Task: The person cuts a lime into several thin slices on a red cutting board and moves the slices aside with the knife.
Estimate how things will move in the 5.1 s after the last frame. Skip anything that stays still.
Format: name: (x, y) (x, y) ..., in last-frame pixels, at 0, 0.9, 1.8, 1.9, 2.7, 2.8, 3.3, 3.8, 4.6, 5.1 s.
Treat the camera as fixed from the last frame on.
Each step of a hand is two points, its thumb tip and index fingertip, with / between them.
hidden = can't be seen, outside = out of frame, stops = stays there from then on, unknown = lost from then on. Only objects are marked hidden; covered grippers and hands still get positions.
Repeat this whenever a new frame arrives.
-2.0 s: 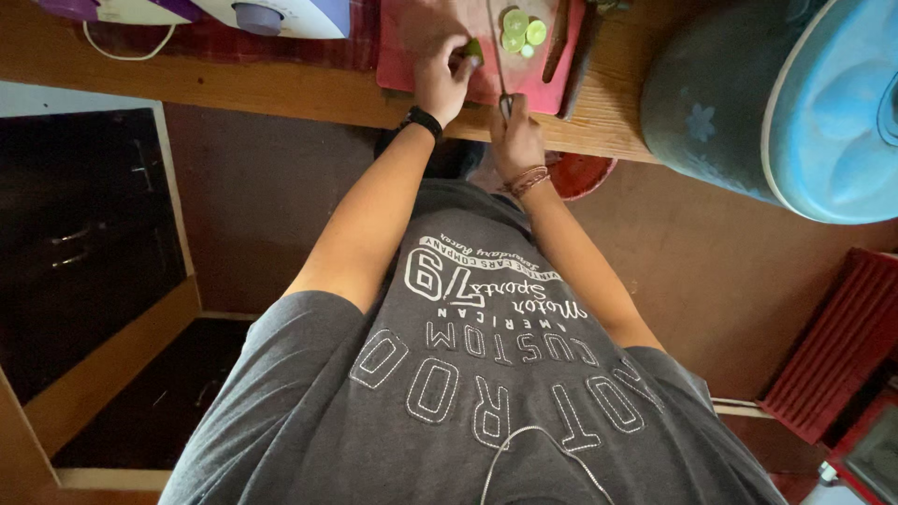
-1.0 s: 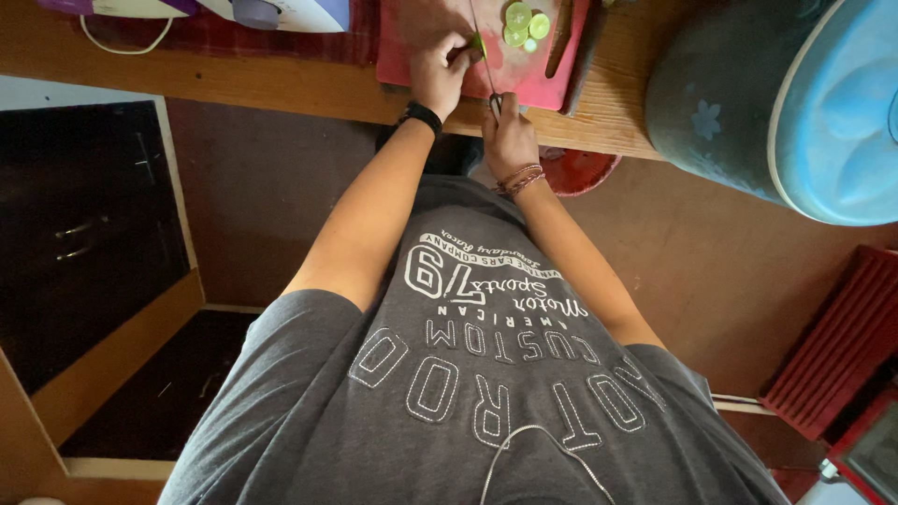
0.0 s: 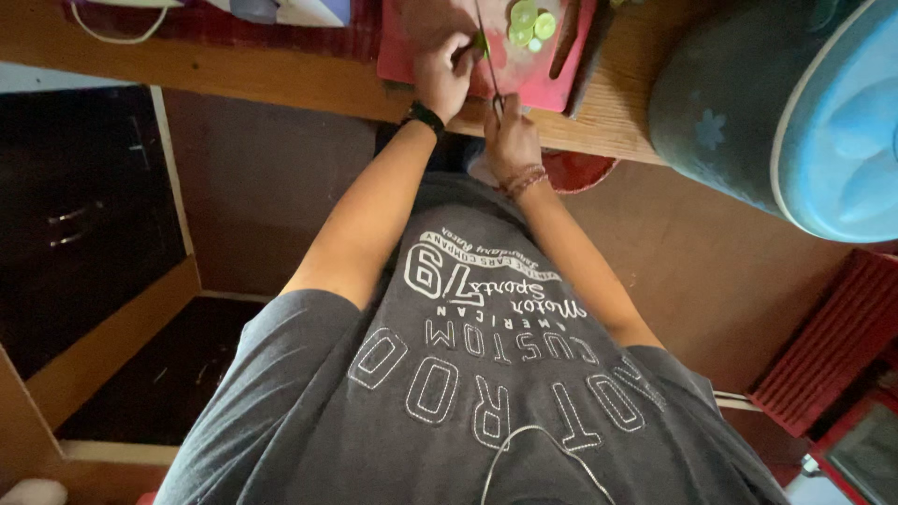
round lime slice: hidden hidden (491, 52) (497, 47) (517, 30) stops

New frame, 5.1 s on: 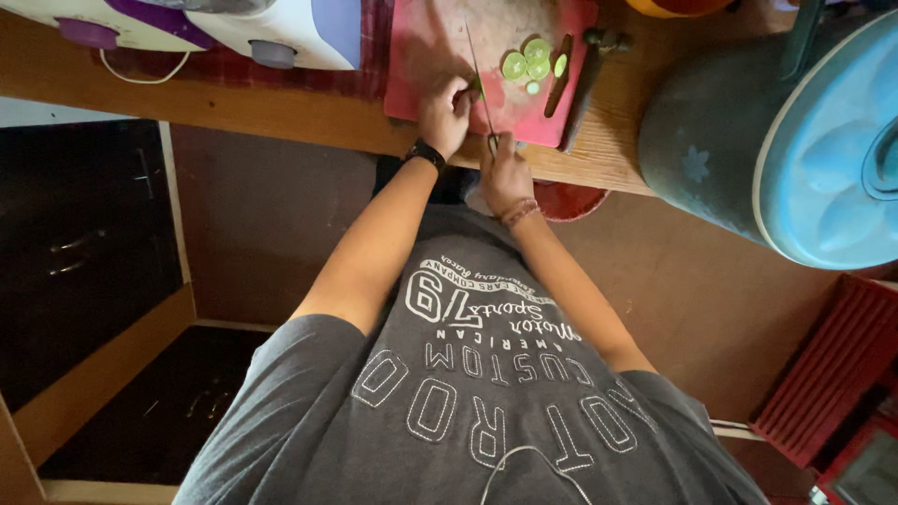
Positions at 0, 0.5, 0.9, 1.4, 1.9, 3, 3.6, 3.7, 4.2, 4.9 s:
kitchen knife: (484, 102) (482, 107) (480, 102) (478, 96) (483, 109) (504, 126) (554, 123) (556, 117) (535, 128) (484, 106)
round lime slice: hidden hidden hidden (481, 86) (480, 89) (504, 90) (533, 88) stops
left hand: (468, 92)/(464, 88) (468, 92)/(463, 90) (467, 90)/(462, 88) (471, 90)/(467, 88) (471, 90)/(467, 83) (472, 98)/(494, 93) (468, 95)/(473, 65) (467, 100)/(473, 65) (463, 108)/(479, 86) (461, 97)/(463, 77)
right hand: (485, 147)/(501, 142) (490, 166)/(489, 139) (484, 147)/(497, 135) (485, 143)/(499, 133) (488, 154)/(504, 140) (506, 168)/(531, 120) (560, 176)/(576, 149) (559, 171)/(577, 143) (538, 171)/(554, 145) (486, 155)/(496, 137)

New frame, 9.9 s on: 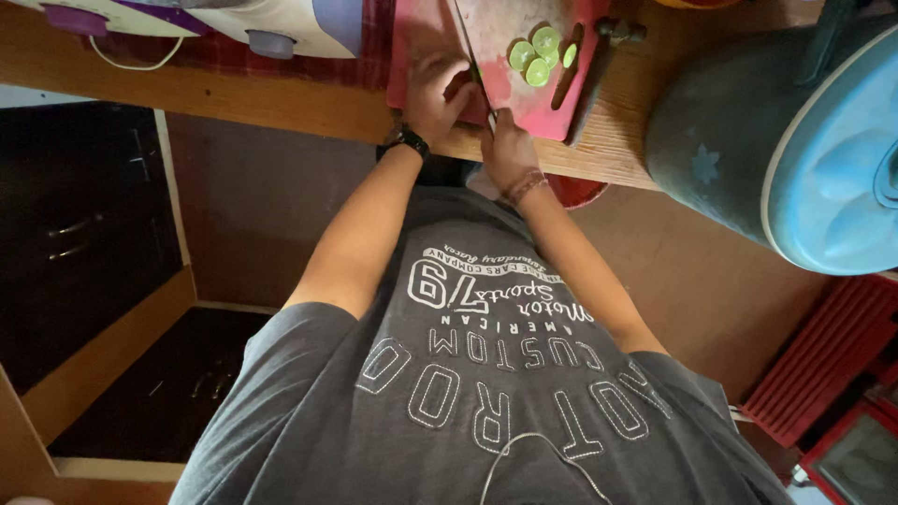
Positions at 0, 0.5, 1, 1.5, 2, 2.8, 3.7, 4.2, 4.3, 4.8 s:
kitchen knife: (480, 80) (479, 87) (497, 121) (503, 126) (499, 126) (513, 124) (496, 128) stops
green lime piece: (471, 72) (470, 73) (465, 71) (456, 66) (442, 74) (506, 40) stops
small lime slice: hidden hidden (486, 65) (478, 67) (478, 67) (478, 67) (464, 69) stops
left hand: (471, 84)/(466, 62) (469, 82)/(465, 62) (461, 78)/(463, 55) (456, 71)/(453, 47) (444, 80)/(445, 57) (440, 36)/(448, 11) (449, 67)/(464, 26) (451, 71)/(456, 26) (449, 71)/(453, 26) (452, 74)/(460, 29)
right hand: (487, 133)/(499, 119) (485, 135)/(497, 124) (505, 165)/(514, 160) (507, 173)/(519, 160) (512, 171)/(527, 157) (517, 173)/(529, 160) (518, 182)/(516, 142) (512, 173)/(508, 135) stops

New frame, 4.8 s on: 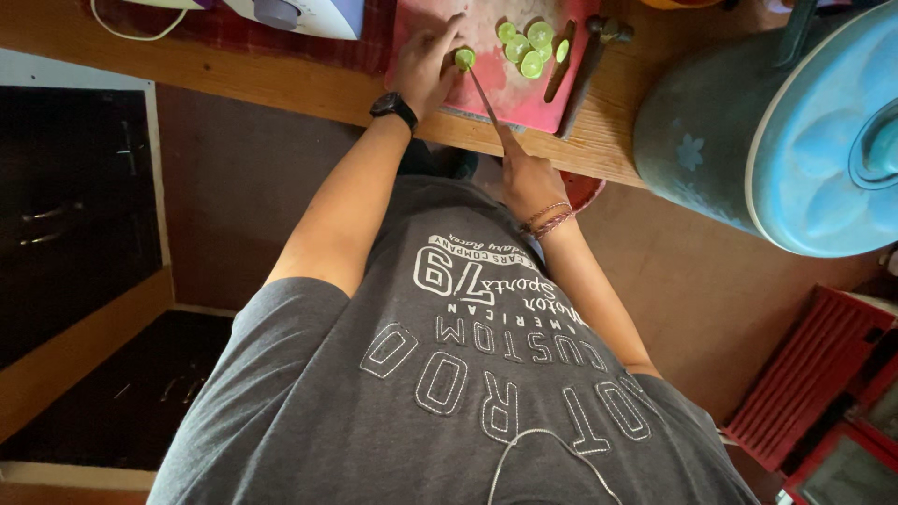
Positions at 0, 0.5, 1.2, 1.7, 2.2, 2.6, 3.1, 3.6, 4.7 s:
kitchen knife: (492, 115) (491, 115) (490, 109) (484, 98) (485, 112) (485, 113) (490, 121) (537, 122) (531, 121)
round lime slice: (515, 49) (515, 49) (515, 49) (515, 49) (515, 49) (515, 49) (515, 49) (519, 29) (490, 44)
small lime slice: (464, 58) (463, 58) (466, 57) (465, 58) (462, 55) (462, 54) (459, 43) (446, 8) (446, 8)
left hand: (450, 65)/(461, 17) (453, 63)/(459, 22) (454, 62)/(461, 23) (457, 62)/(460, 20) (448, 55)/(457, 22) (450, 56)/(457, 30) (446, 52)/(452, 18) (498, 20)/outside (486, 59)/(485, 15)
right hand: (508, 160)/(505, 122) (507, 159)/(502, 121) (510, 160)/(502, 112) (507, 135)/(492, 98) (507, 170)/(497, 121) (500, 168)/(497, 122) (508, 163)/(505, 124) (541, 177)/(547, 141) (534, 174)/(541, 136)

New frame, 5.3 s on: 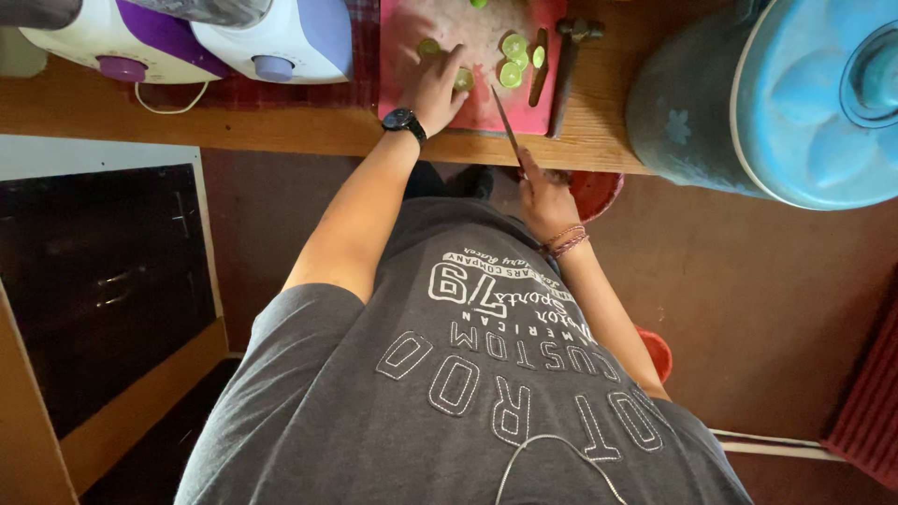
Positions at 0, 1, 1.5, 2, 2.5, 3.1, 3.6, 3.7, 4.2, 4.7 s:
kitchen knife: (509, 133) (495, 128) (493, 129) (490, 129) (490, 128) (498, 148) (510, 142) (510, 142) (505, 142) (546, 144)
round lime slice: (462, 79) (461, 76) (464, 76) (463, 75) (461, 76) (461, 78) (458, 88) (458, 89) (430, 50) (425, 47)
left hand: (461, 90)/(463, 43) (459, 87)/(468, 45) (460, 84)/(460, 42) (459, 83)/(454, 38) (460, 85)/(453, 38) (453, 86)/(456, 41) (453, 95)/(467, 48) (453, 98)/(464, 52) (413, 36)/(402, 7) (511, 88)/(503, 52)
right hand: (524, 183)/(522, 146) (509, 173)/(506, 136) (509, 175)/(505, 138) (506, 173)/(502, 135) (507, 171)/(501, 134) (519, 186)/(513, 154) (528, 191)/(526, 157) (526, 188)/(525, 154) (523, 189)/(520, 153) (550, 185)/(555, 151)

